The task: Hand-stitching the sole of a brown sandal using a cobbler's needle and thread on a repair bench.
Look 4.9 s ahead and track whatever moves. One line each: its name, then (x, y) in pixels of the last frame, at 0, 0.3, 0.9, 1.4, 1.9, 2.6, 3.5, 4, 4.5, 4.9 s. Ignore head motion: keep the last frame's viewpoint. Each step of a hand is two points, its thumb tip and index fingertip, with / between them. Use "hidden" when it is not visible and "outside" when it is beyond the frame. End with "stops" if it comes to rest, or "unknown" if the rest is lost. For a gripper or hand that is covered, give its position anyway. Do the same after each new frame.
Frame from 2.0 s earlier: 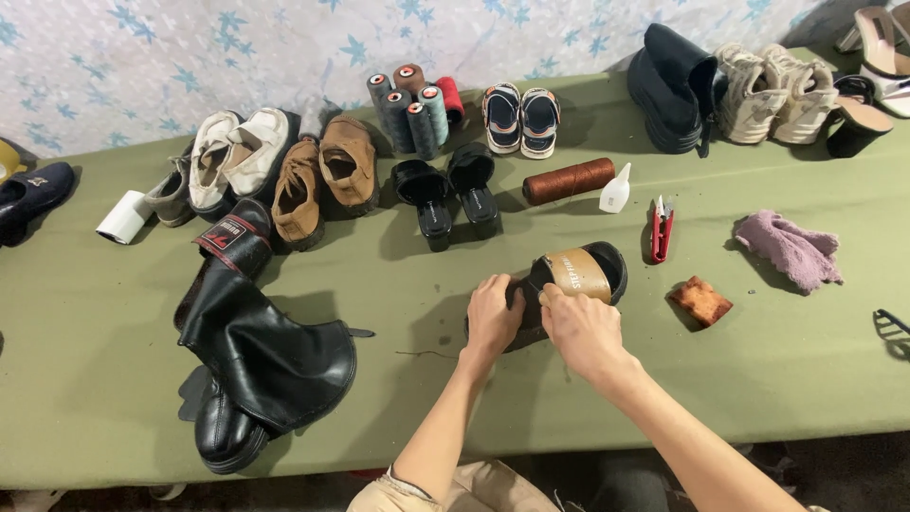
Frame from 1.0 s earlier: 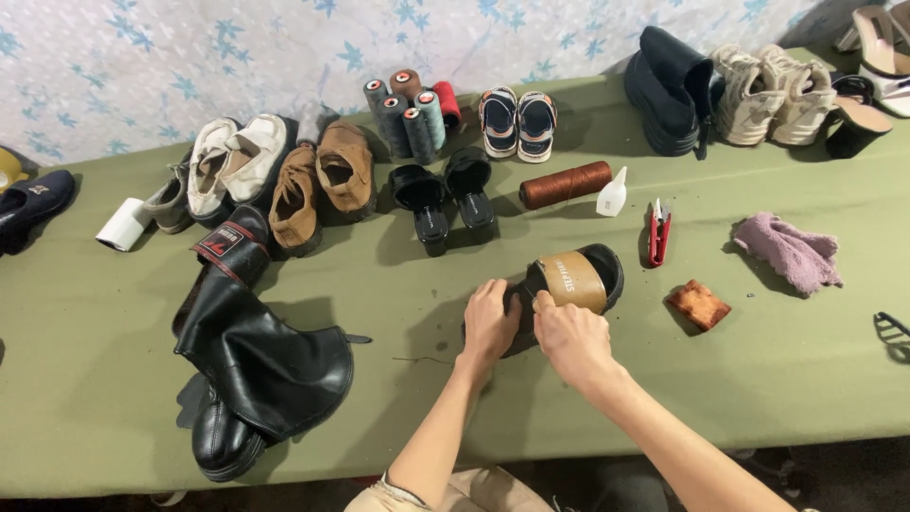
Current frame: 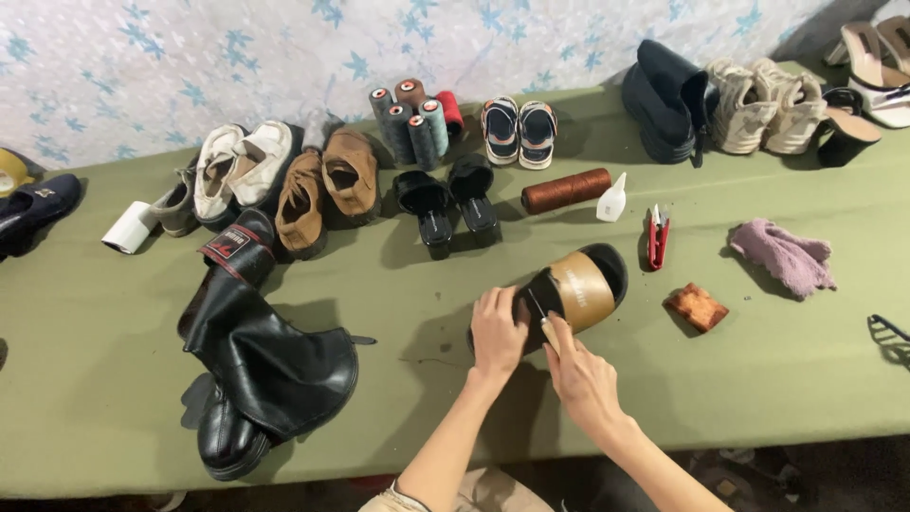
brown slide sandal with black sole: (556, 299) (568, 315) (568, 316) (566, 313) (566, 314) (564, 300) (565, 299) (567, 300) (566, 306) (566, 314)
wooden-handled stitching awl: (547, 326) (575, 355) (576, 361) (573, 359) (570, 353) (557, 303) (556, 310) (549, 305) (561, 334) (564, 345)
strand of brown thread: (431, 361) (431, 361) (431, 361) (431, 361) (431, 361) (431, 361) (431, 361) (431, 361) (431, 361) (524, 303)
left hand: (520, 302)/(517, 290) (540, 320)/(542, 309) (534, 336)/(532, 335) (542, 329)/(537, 316) (539, 322)/(539, 307) (537, 301)/(536, 288) (537, 298)/(539, 288) (537, 298)/(539, 289) (517, 297)/(515, 266) (518, 305)/(526, 304)
right hand: (545, 349)/(552, 317) (574, 381)/(583, 342) (583, 389)/(581, 348) (578, 384)/(576, 344) (573, 378)/(575, 340) (556, 314)/(566, 308) (557, 321)/(564, 309) (550, 317)/(555, 309) (561, 355)/(572, 319) (563, 365)/(570, 336)

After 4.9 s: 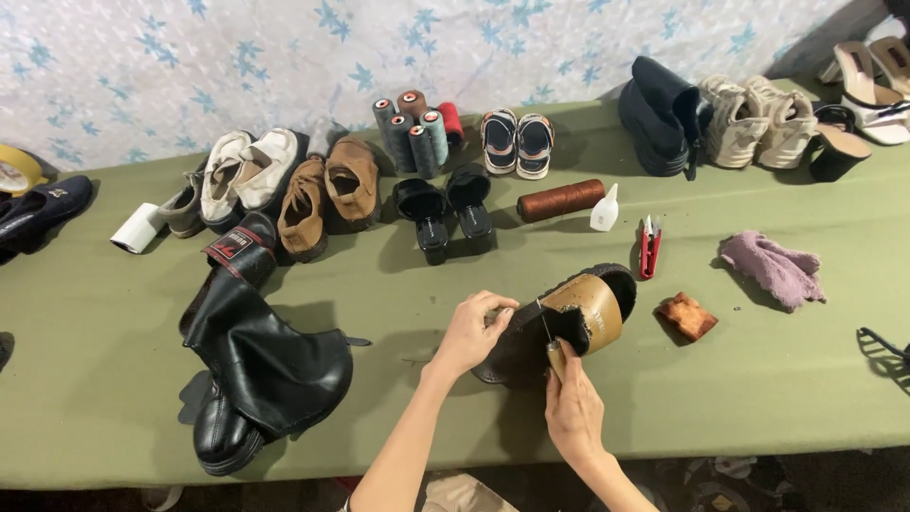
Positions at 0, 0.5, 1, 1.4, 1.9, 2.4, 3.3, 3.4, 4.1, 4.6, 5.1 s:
strand of brown thread: (515, 309) (525, 301) (527, 289) (534, 296) (519, 298) (524, 293) (532, 301) (534, 302) (534, 302) hidden hidden
left hand: (509, 310)/(517, 311) (520, 302)/(521, 309) (523, 284)/(526, 292) (535, 288)/(537, 295) (510, 300)/(511, 307) (517, 298)/(523, 293) (519, 300)/(530, 305) (520, 301)/(533, 306) (517, 295)/(529, 307) (535, 325)/(536, 313) (531, 329)/(533, 315)
right hand: (553, 372)/(561, 344) (555, 374)/(561, 342) (556, 373)/(562, 344) (555, 371)/(559, 353) (553, 371)/(556, 344) (554, 374)/(560, 346) (549, 378)/(552, 367) (549, 379)/(554, 374) (549, 381)/(551, 375) (547, 384)/(557, 397) (550, 381)/(549, 392)

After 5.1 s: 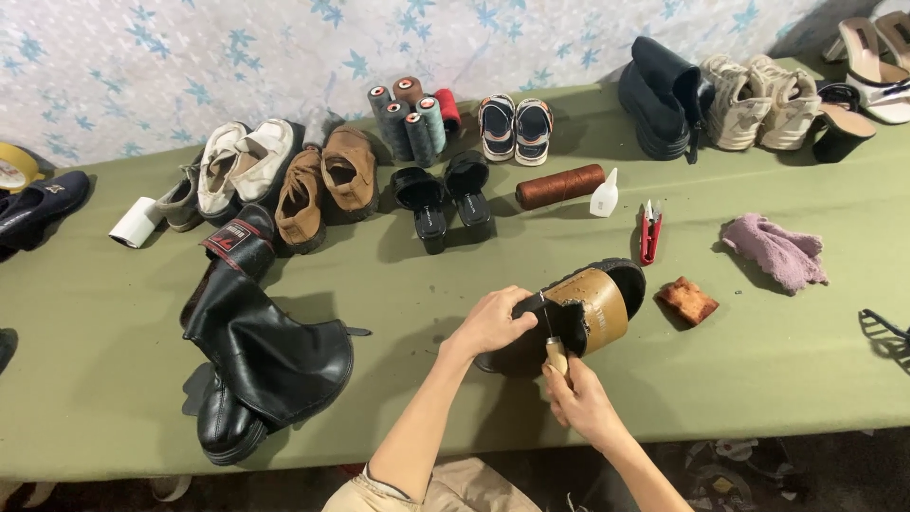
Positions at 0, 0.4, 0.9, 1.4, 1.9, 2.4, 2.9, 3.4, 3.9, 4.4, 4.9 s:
left hand: (530, 316)/(532, 303) (528, 316)/(537, 308) (529, 315)/(535, 309) (534, 318)/(532, 293) (527, 289)/(548, 269) (535, 288)/(533, 293) (550, 287)/(541, 291) (534, 286)/(536, 296) (529, 291)/(531, 299) (526, 292)/(531, 294) (534, 314)/(537, 302)
right hand: (550, 368)/(549, 379) (549, 374)/(567, 386) (540, 367)/(539, 387) (534, 368)/(536, 388) (535, 368)/(546, 389) (536, 366)/(551, 387) (539, 362)/(559, 385) (540, 360)/(557, 386) (538, 364)/(555, 384) (538, 361)/(556, 383) (546, 362)/(541, 379)

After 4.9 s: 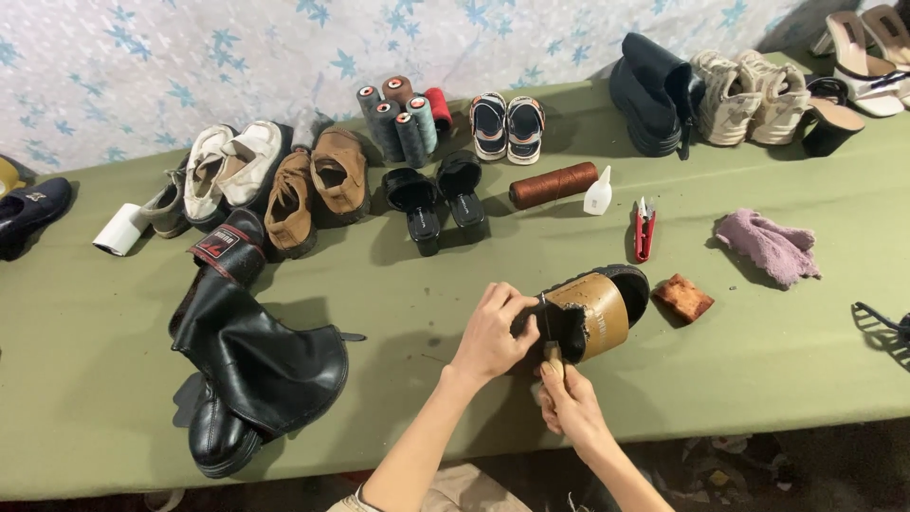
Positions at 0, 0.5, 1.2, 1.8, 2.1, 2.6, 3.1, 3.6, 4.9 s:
brown slide sandal with black sole: (567, 317) (567, 317) (563, 317) (563, 316) (565, 318) (562, 315) (563, 317) (555, 312) (547, 274)
wooden-handled stitching awl: (553, 354) (553, 354) (543, 353) (546, 352) (543, 353) (538, 352) (549, 353) (549, 346) (537, 295)
strand of brown thread: (540, 299) (441, 361) (441, 361) (441, 361) (441, 361) (441, 361) hidden hidden hidden
left hand: (531, 317)/(535, 305) (523, 316)/(532, 305) (519, 316)/(528, 303) (517, 314)/(528, 302) (518, 313)/(529, 302) (518, 313)/(527, 301) (519, 313)/(529, 301) (516, 306)/(525, 299) (508, 270)/(513, 264)
right hand: (545, 364)/(540, 382) (542, 366)/(557, 387) (541, 361)/(534, 385) (538, 371)/(542, 392) (535, 368)/(538, 390) (531, 366)/(531, 383) (542, 377)/(557, 394) (543, 365)/(562, 384) (529, 311)/(550, 325)

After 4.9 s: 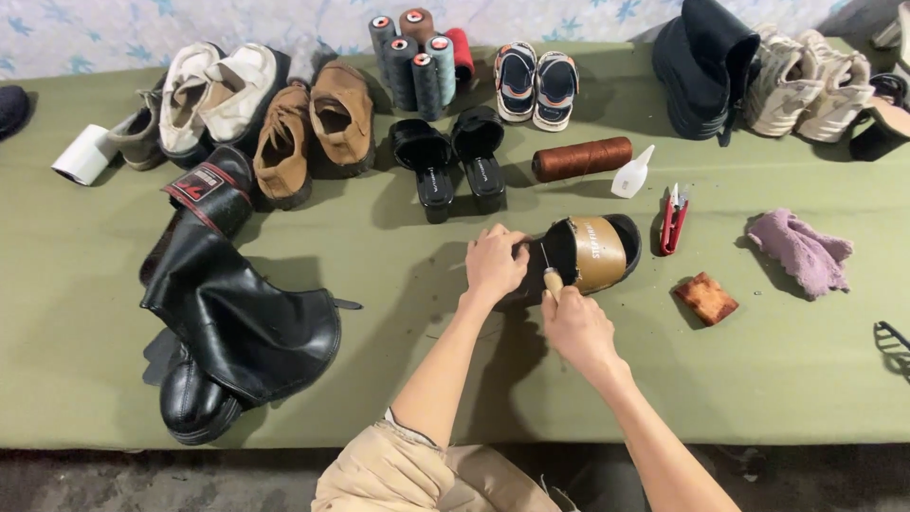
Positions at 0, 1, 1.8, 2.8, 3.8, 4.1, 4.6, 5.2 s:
wooden-handled stitching awl: (553, 282) (551, 282) (557, 294) (564, 302) (591, 254) (584, 257) stops
left hand: (523, 250)/(528, 244) (523, 253)/(531, 246) (524, 251)/(529, 243) (531, 252)/(541, 239) (544, 246)/(547, 244) (547, 240)/(546, 240) (546, 246)/(544, 245) (556, 240)/(552, 241)
right hand: (543, 299)/(562, 315) (549, 276)/(540, 311) (554, 311)/(561, 334) (562, 319)/(563, 341) (582, 269)/(598, 238) (580, 273)/(595, 246) (569, 271)/(581, 252) (572, 267)/(586, 251)

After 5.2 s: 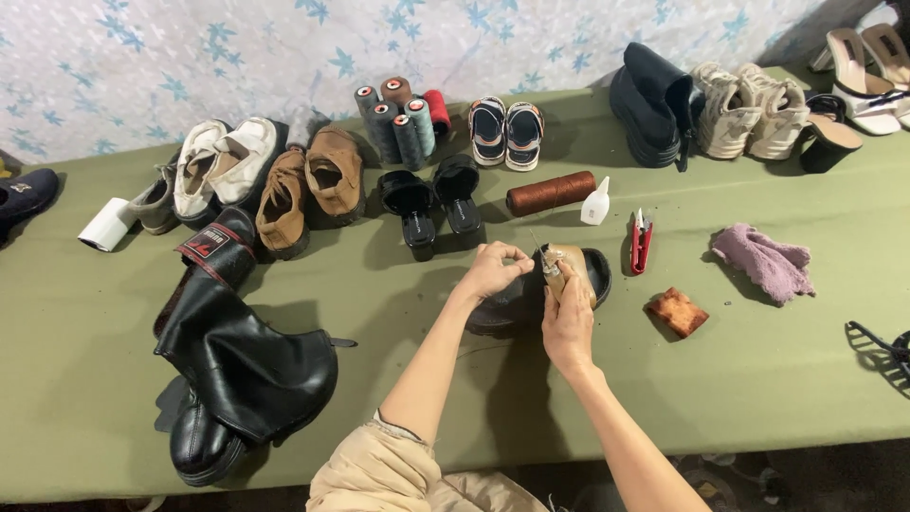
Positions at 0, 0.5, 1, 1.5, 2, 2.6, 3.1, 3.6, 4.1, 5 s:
brown slide sandal with black sole: (537, 292) (537, 290) (538, 290) (541, 293) (542, 294) (542, 299) (543, 293) (543, 274) stops
wooden-handled stitching awl: (553, 276) (554, 276) (556, 275) (558, 283) (560, 311) (565, 318) (589, 256) (592, 273) (575, 287) (575, 281)
strand of brown thread: (532, 263) (533, 262) (536, 259) (537, 262) (536, 261) (531, 260) (546, 256) (547, 253) (537, 310) (463, 359)
left hand: (530, 266)/(528, 268) (529, 263)/(528, 272) (534, 259)/(530, 270) (534, 268)/(535, 267) (529, 259)/(532, 256) (528, 250)/(532, 250) (542, 251)/(545, 249) (551, 253)/(553, 248) (535, 322)/(540, 324) (535, 314)/(542, 315)
right hand: (546, 290)/(557, 274) (550, 290)/(559, 272) (549, 290)/(560, 270) (550, 297)/(565, 274) (553, 318)/(575, 287) (557, 325)/(575, 296) (579, 274)/(591, 261) (547, 286)/(610, 242) (532, 299)/(583, 262) (546, 297)/(584, 265)

